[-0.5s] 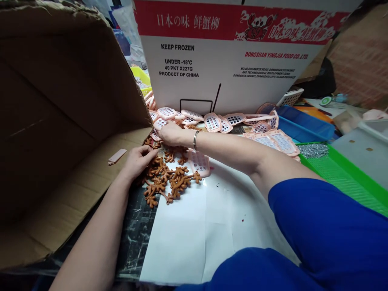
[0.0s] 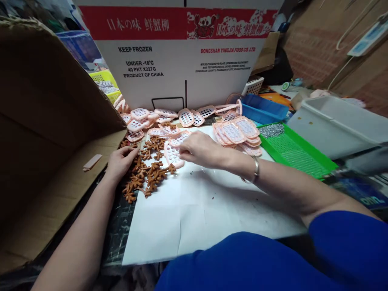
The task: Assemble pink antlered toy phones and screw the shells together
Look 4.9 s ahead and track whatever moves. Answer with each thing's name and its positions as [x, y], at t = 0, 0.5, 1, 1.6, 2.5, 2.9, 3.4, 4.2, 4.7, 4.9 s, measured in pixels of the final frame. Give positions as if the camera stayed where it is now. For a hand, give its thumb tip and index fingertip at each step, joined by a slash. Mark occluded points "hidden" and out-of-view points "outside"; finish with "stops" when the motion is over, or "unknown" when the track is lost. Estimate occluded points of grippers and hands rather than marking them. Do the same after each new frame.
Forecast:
pink toy phone front shell: [136, 136] [137, 136] [137, 136] [138, 137] [225, 195] [223, 180] [240, 196] [218, 187] [226, 201] [226, 201]
small pink button strip: hidden [225, 190] [226, 195] [228, 200] [237, 183] [240, 187] [244, 194] hidden hidden hidden
left hand: [140, 151]/[137, 155] [141, 130]/[144, 139] [143, 140]/[138, 141] [131, 137]/[129, 140] [218, 207]/[221, 211] [249, 197]/[241, 191] [267, 197]/[243, 186] [230, 200]/[207, 170] [233, 225]/[218, 181] [235, 225]/[222, 188]
right hand: [182, 154]/[185, 158] [227, 188]/[233, 192] [228, 188]/[231, 191] [228, 195]/[234, 198] [243, 180]/[244, 184] [239, 190]/[238, 191] [261, 197]/[248, 192] [247, 182]/[237, 178] [247, 201]/[239, 198] [241, 201]/[241, 200]

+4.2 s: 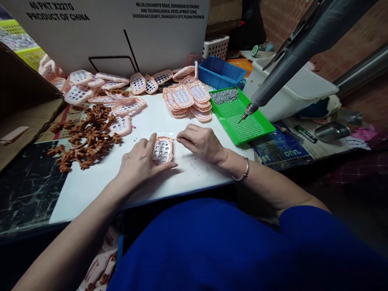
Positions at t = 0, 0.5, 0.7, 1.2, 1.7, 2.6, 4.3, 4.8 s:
pink toy phone front shell: [162, 150] [168, 161] [169, 162] [171, 162] [168, 151] [160, 147] [170, 144] [173, 148]
pastel button keypad: hidden hidden hidden hidden hidden hidden [343, 76] [224, 134]
left hand: [169, 159]/[151, 135] [166, 179]/[165, 145] [166, 178]/[168, 152] [168, 169]/[168, 151] [164, 158]/[161, 122] [132, 133]/[159, 130] [156, 125]/[169, 123] [150, 126]/[173, 128]
right hand: [176, 139]/[175, 139] [181, 157]/[181, 158] [180, 159]/[185, 160] [190, 163]/[187, 166] [198, 158]/[187, 155] [188, 154]/[189, 151] [365, 67]/[348, 69] [238, 149]/[230, 143]

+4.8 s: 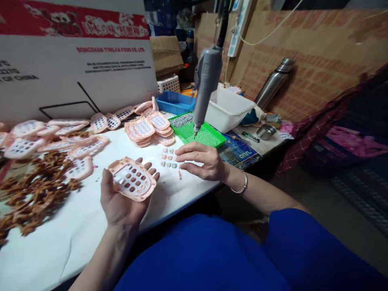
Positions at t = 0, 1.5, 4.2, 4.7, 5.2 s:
pink toy phone front shell: [79, 168] [79, 168] [39, 141] [69, 188] [101, 198]
pastel button keypad: [169, 158] [133, 183] hidden hidden hidden
left hand: [102, 165]/[130, 160] [87, 172]/[131, 165] [66, 146]/[47, 127] [54, 178]/[86, 161] [75, 189]/[101, 170]
right hand: [182, 167]/[177, 163] [160, 166]/[154, 166] unknown

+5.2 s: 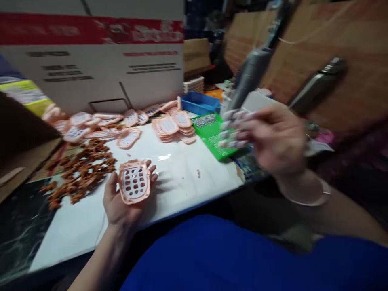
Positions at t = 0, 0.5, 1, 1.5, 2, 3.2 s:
pink toy phone front shell: [135, 181] [157, 181] [156, 180] [151, 182] [158, 181] [155, 178]
pastel button keypad: hidden [170, 158] [157, 179] [151, 181] [159, 180] [155, 177]
left hand: [116, 170]/[134, 157] [140, 166]/[154, 161] [151, 175]/[150, 155] [125, 170]/[150, 163] [133, 165]/[160, 161] [129, 164]/[155, 161]

